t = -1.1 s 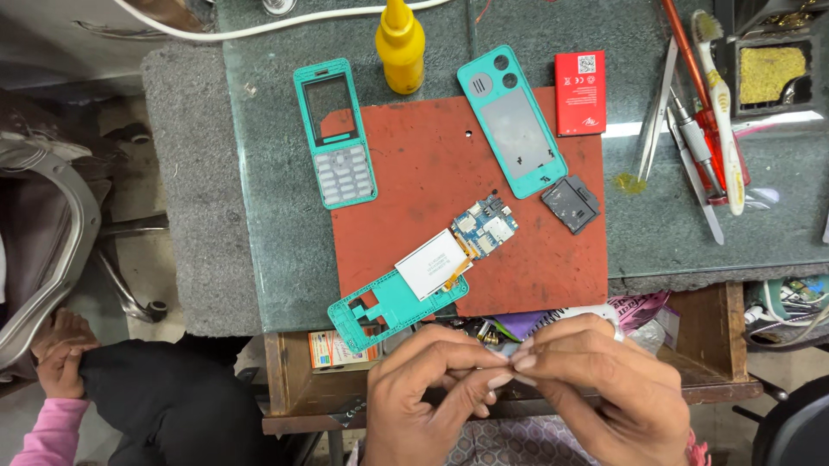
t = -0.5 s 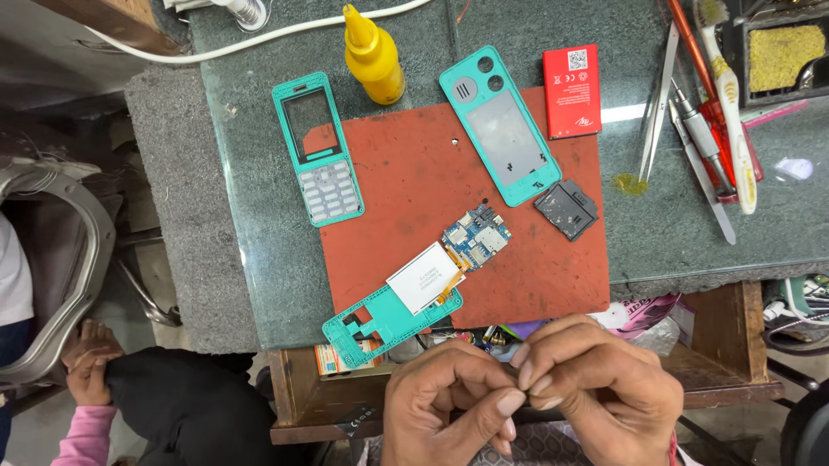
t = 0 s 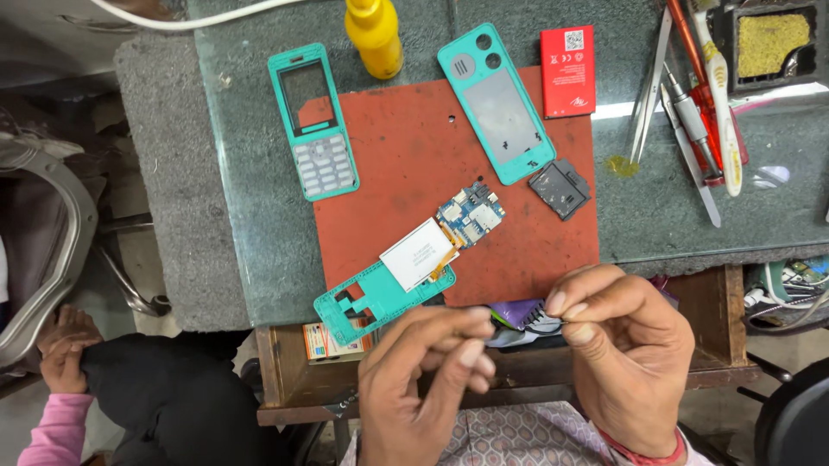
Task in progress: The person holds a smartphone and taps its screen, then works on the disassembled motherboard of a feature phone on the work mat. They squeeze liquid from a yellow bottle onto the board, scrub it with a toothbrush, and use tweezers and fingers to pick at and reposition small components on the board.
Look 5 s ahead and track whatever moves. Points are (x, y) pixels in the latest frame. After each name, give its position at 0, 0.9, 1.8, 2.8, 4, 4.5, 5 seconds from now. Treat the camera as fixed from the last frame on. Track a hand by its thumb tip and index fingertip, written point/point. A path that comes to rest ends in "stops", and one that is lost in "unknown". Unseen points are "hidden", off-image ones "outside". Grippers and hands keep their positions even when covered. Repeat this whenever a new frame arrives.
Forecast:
tiny metal phone component: (562, 320) (530, 357) (532, 358) (530, 243) (499, 211) stops
left hand: (471, 346)/(477, 329) (511, 369)/(508, 356) (515, 368)/(509, 358) (472, 271)/(432, 216) (475, 252)/(444, 203) stops
right hand: (572, 328)/(578, 327) (550, 357)/(551, 356) (552, 363)/(553, 359) (553, 253)/(558, 248) (516, 221)/(531, 219) stops

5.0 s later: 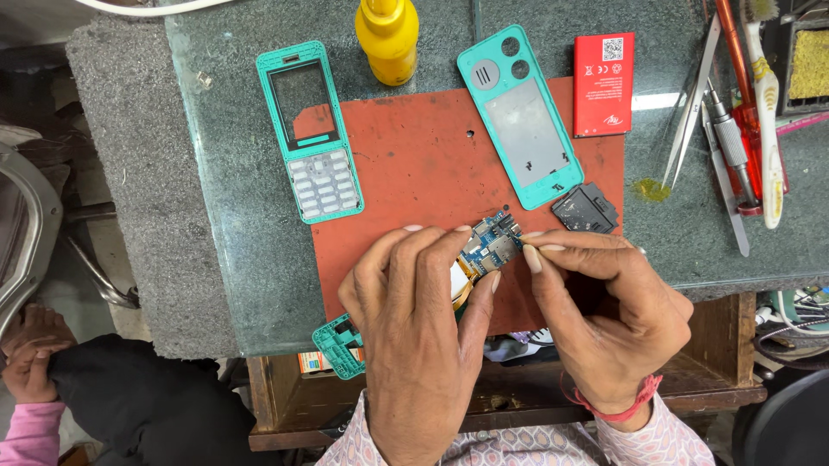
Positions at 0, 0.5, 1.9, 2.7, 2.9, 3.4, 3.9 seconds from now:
tiny metal phone component: (519, 238) (520, 238) (520, 235) (514, 233) (519, 230) (524, 228) (525, 217)
right hand: (537, 252)/(557, 248) (537, 251)/(557, 251) (537, 248)/(558, 248) (530, 246)/(550, 250) (533, 243)/(557, 246) (540, 240)/(560, 243) (542, 229)/(562, 227)

